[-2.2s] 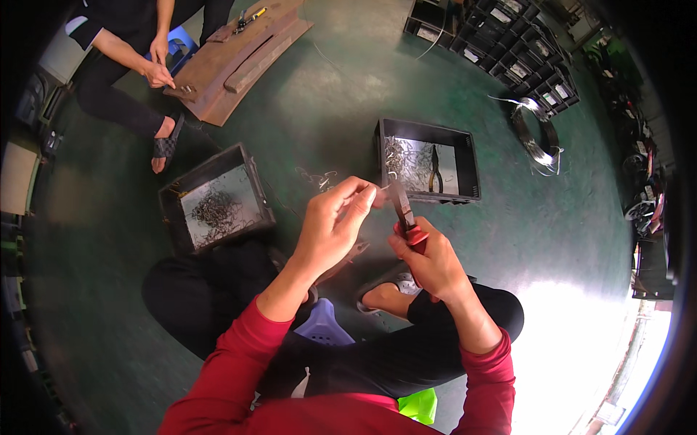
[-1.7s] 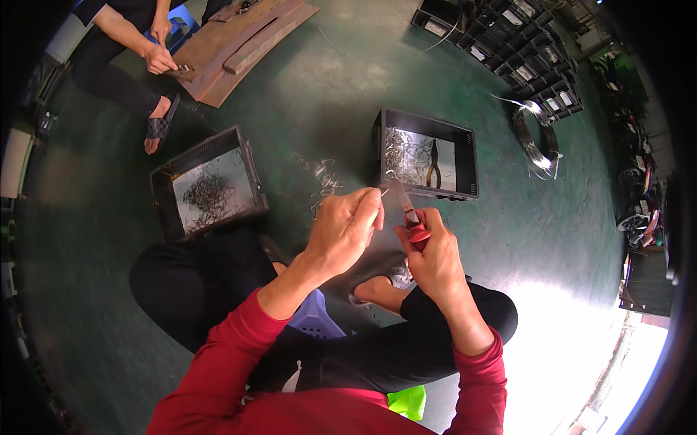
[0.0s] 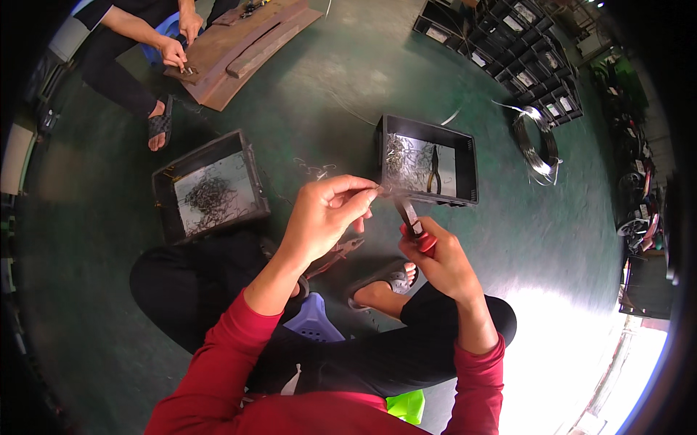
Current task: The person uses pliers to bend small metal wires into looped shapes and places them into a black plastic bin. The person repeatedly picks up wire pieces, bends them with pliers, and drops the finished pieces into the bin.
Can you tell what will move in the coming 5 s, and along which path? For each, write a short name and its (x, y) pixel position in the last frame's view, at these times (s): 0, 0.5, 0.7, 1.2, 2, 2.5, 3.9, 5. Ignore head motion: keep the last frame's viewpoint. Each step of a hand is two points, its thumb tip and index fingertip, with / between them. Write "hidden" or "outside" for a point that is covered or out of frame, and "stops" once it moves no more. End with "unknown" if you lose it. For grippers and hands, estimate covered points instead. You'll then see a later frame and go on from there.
red-handled pliers: (419, 234) (418, 231) (417, 233) (415, 235) (440, 220) (483, 247) (400, 248) (388, 241)
small bent wire hook: (383, 190) (386, 192) (387, 194) (391, 193) (368, 173) hidden hidden hidden
left hand: (371, 193)/(377, 189) (375, 195)/(384, 194) (377, 202)/(390, 197) (381, 206)/(398, 198) (368, 181)/(378, 182) (396, 129)/(388, 124) (361, 162)/(365, 154) (366, 171)/(367, 163)
right hand: (405, 243)/(409, 233) (402, 243)/(408, 232) (401, 243)/(408, 236) (395, 237)/(406, 233) (424, 228)/(425, 227) (469, 254)/(478, 247) (380, 255)/(382, 250) (369, 246)/(366, 253)

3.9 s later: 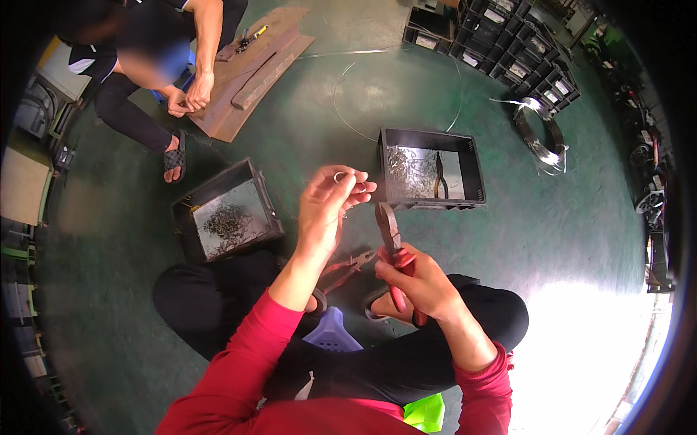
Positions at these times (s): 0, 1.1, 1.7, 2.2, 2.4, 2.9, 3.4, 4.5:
red-handled pliers: (397, 256) (383, 250) (412, 236) (418, 230) (422, 229) (424, 230) (397, 251) (411, 243)
small bent wire hook: (342, 176) (342, 186) (372, 187) (373, 194) (375, 196) (377, 197) (369, 193) (360, 180)
left hand: (348, 178)/(352, 171) (349, 186)/(350, 178) (357, 190)/(349, 216) (357, 191)/(356, 227) (360, 191)/(354, 226) (360, 189)/(355, 226) (347, 185)/(365, 181) (356, 191)/(359, 189)
right hand: (377, 264)/(382, 260) (364, 256)/(364, 263) (394, 246)/(405, 247) (414, 233)/(425, 221) (425, 233)/(429, 218) (423, 231)/(430, 218) (386, 253)/(381, 270) (393, 256)/(394, 253)

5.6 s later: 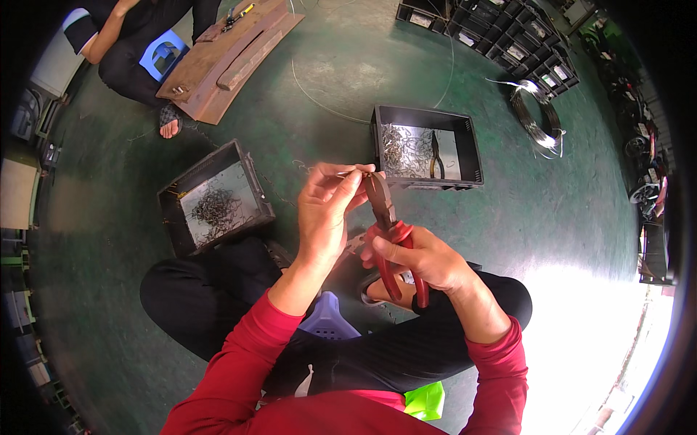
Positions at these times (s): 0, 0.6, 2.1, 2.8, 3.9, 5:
red-handled pliers: (391, 231) (409, 227) (417, 218) (424, 216) (410, 234) (418, 233)
small bent wire hook: (365, 174) (370, 179) (379, 188) (381, 205) (374, 192) (382, 193)
left hand: (354, 174)/(351, 170) (357, 193)/(366, 170) (367, 189)/(379, 206) (360, 188)/(374, 204) (362, 197)/(374, 192) (368, 203)/(385, 197)
right hand: (374, 239)/(365, 247) (390, 239)/(392, 242) (411, 226)/(421, 207) (417, 224)/(426, 207) (395, 249)/(402, 242) (400, 245)/(409, 235)

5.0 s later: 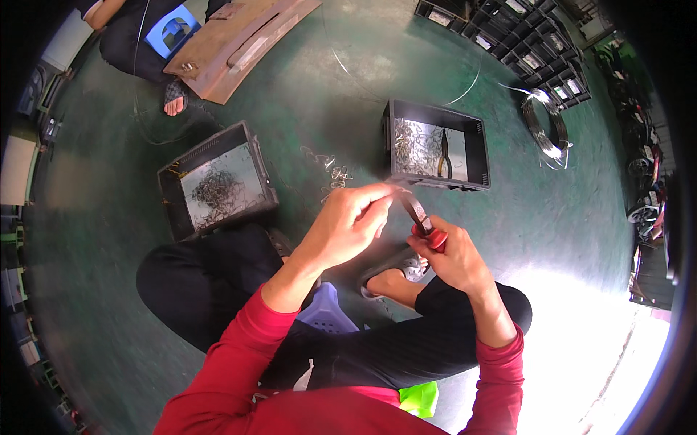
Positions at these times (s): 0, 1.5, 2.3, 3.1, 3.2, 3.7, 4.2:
red-handled pliers: (430, 233) (401, 234) (423, 228) (428, 225) (428, 225) (428, 223) (452, 219)
small bent wire hook: (399, 189) (373, 160) (384, 183) (395, 184) (395, 182) (397, 181) (390, 175)
left hand: (386, 199)/(402, 194) (373, 164)/(386, 155) (371, 173)/(390, 179) (385, 192)/(396, 189) (384, 191)/(395, 187) (385, 193)/(397, 185) (387, 180)/(394, 183)
right hand: (411, 243)/(421, 234) (392, 243)/(373, 248) (404, 239)/(412, 232) (411, 226)/(424, 220) (412, 225)/(426, 219) (413, 222)/(426, 212) (438, 228)/(453, 220)

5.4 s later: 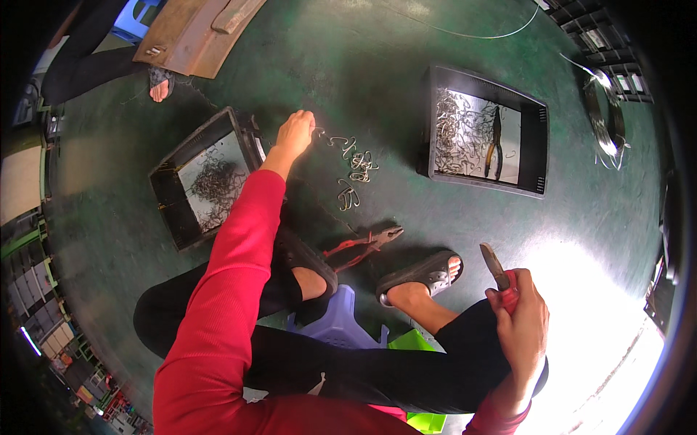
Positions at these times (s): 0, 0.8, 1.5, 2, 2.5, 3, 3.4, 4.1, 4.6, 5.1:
red-handled pliers: (506, 291) (481, 305) (458, 316) (458, 309) (457, 311) (420, 323) (407, 317) (403, 318) (471, 301) (482, 299)
worn red and black pliers: (366, 244) (366, 244) (366, 244) (366, 244) (366, 244) (366, 244) (366, 244) (366, 244) (366, 244) (373, 231)
small bent wire hook: hidden (407, 202) (382, 274) (392, 265) (408, 270) (348, 277) (353, 286) (363, 269) (497, 230) (518, 238)
left hand: (310, 125)/(310, 122) (403, 222)/(403, 208) (382, 293)/(395, 282) (383, 285)/(398, 267) (393, 286)/(397, 267) (368, 282)/(377, 266) (369, 287)/(372, 276) (372, 282)/(375, 273) (384, 225)/(370, 194) (366, 252)/(361, 222)
right hand: (495, 296)/(508, 283) (462, 320)/(480, 299) (433, 333)/(451, 310) (431, 326)/(450, 302) (430, 329)/(450, 299) (388, 342)/(393, 316) (376, 335)/(379, 316) (374, 334)/(374, 323) (443, 306)/(441, 298) (465, 298)/(453, 296)

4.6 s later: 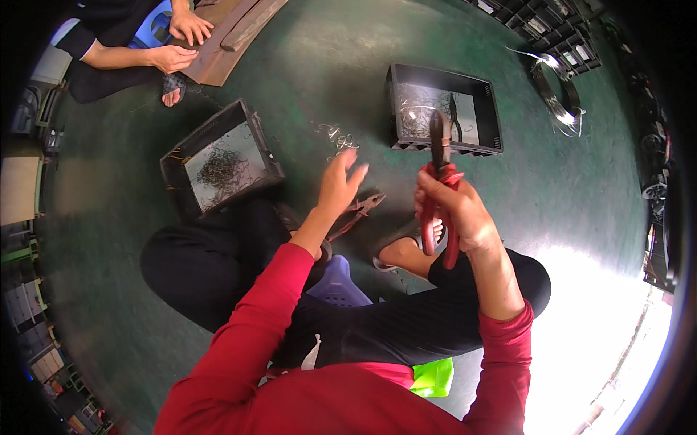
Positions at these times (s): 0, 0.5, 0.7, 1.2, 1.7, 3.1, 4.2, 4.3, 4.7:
red-handled pliers: (441, 176) (455, 191) (452, 191) (434, 188) (428, 186) (433, 190) (414, 201) (415, 204) (410, 207)
worn red and black pliers: (355, 213) (361, 204) (370, 199) (383, 165) (390, 166) (392, 169) (346, 203) stops
small bent wire hook: (437, 113) (463, 133) (459, 131) (419, 126) (415, 126) (419, 127) (389, 147) (387, 150) (358, 128)
left hand: (367, 174)/(354, 153) (355, 227)/(349, 201) (372, 216)/(368, 194) (370, 202)/(369, 161) (371, 204)/(377, 160) (383, 210)/(383, 179) (376, 154)/(384, 147) (375, 156)/(384, 151) (357, 135)/(364, 133)
right hand: (419, 179)/(418, 186) (438, 185)/(430, 195) (433, 186)/(431, 194) (415, 187)/(421, 194) (408, 185)/(420, 193) (415, 181)/(415, 200) (397, 211)/(404, 202) (398, 216)/(402, 203) (393, 218)/(391, 206)

